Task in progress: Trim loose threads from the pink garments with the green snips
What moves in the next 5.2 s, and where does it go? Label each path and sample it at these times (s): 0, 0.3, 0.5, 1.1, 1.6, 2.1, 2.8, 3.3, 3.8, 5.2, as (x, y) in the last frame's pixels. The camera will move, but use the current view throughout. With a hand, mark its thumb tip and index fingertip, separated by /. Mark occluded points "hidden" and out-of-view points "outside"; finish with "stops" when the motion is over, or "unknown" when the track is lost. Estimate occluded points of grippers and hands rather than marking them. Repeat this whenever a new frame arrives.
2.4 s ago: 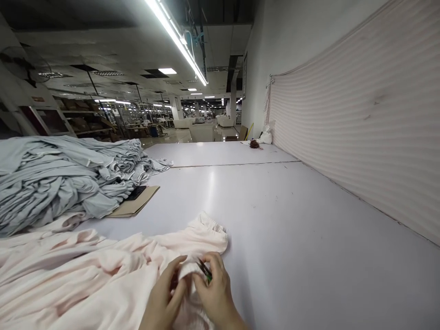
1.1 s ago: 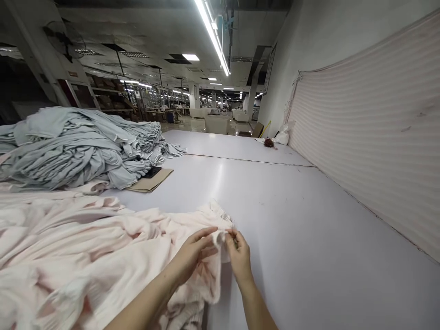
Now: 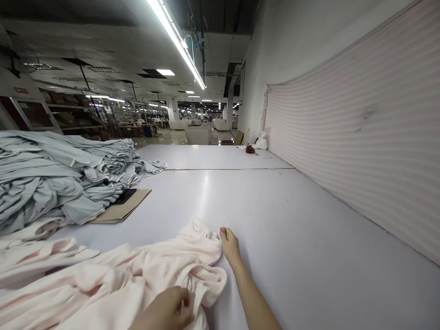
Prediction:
green thread snips: (225, 233) (217, 233) (223, 237) (231, 236) (220, 245) (233, 241) (213, 265) (214, 264) (217, 267) (224, 267)
pale pink cuffed garment: (165, 273) (165, 270) (167, 266) (170, 263) (172, 263) (174, 259) (166, 267) (164, 270) (165, 272) (165, 274)
left hand: (187, 315)/(184, 317) (187, 259)/(189, 259) (191, 265)/(198, 251) (205, 251)/(206, 244) (204, 253)/(208, 243) (209, 257)/(210, 256) (205, 262)/(208, 257) (204, 267)/(209, 261) (206, 267)/(210, 263) (206, 271)/(208, 270)
right hand: (219, 230)/(218, 233) (210, 232)/(211, 233) (214, 237)/(215, 239) (222, 235)/(221, 239) (216, 244)/(215, 247) (223, 240)/(223, 244) (214, 268)/(209, 262) (213, 267)/(208, 264) (215, 270)/(209, 264) (219, 269)/(213, 263)

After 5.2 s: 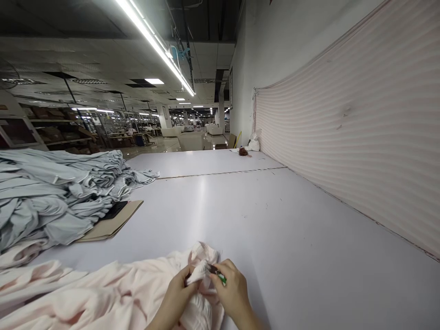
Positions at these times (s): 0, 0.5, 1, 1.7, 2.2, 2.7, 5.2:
green thread snips: (218, 274) (214, 282) (211, 283) (212, 275) (230, 262) (220, 270) (229, 258)
pale pink cuffed garment: (155, 289) (157, 288) (158, 288) (157, 289) (162, 293) (159, 296) outside
left hand: (198, 281)/(201, 280) (199, 281)/(201, 280) (199, 283)/(201, 280) (200, 291)/(205, 283) outside/(204, 313) (197, 316)/(197, 306) outside
right hand: (213, 277)/(206, 271) (210, 283)/(203, 276) (208, 285)/(202, 277) (201, 277)/(204, 270) (220, 259)/(220, 255) (213, 275)/(211, 276) (218, 256)/(220, 253)

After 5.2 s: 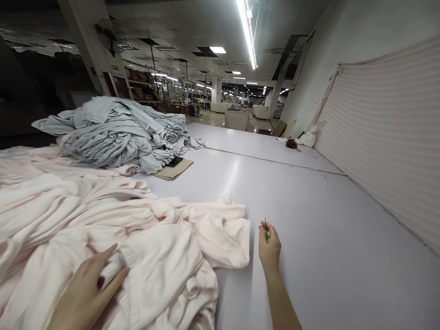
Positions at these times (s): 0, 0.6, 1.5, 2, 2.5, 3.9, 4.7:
green thread snips: (266, 232) (179, 288) (218, 263) (217, 269) (212, 263) (155, 320) (178, 260)
pale pink cuffed garment: (162, 261) (141, 265) (169, 262) (142, 272) (151, 264) hidden hidden
loose pile of pale pink garments: (79, 234) (79, 234) (79, 234) (79, 234) (79, 234) (79, 234) (34, 304)
left hand: (124, 264)/(118, 250) (144, 228)/(144, 221) unknown
right hand: (258, 226)/(257, 225) (165, 297)/(171, 265) (211, 258)/(209, 260) (199, 279)/(198, 265) (199, 268)/(202, 267) (161, 317)/(146, 309) (176, 257)/(175, 248)

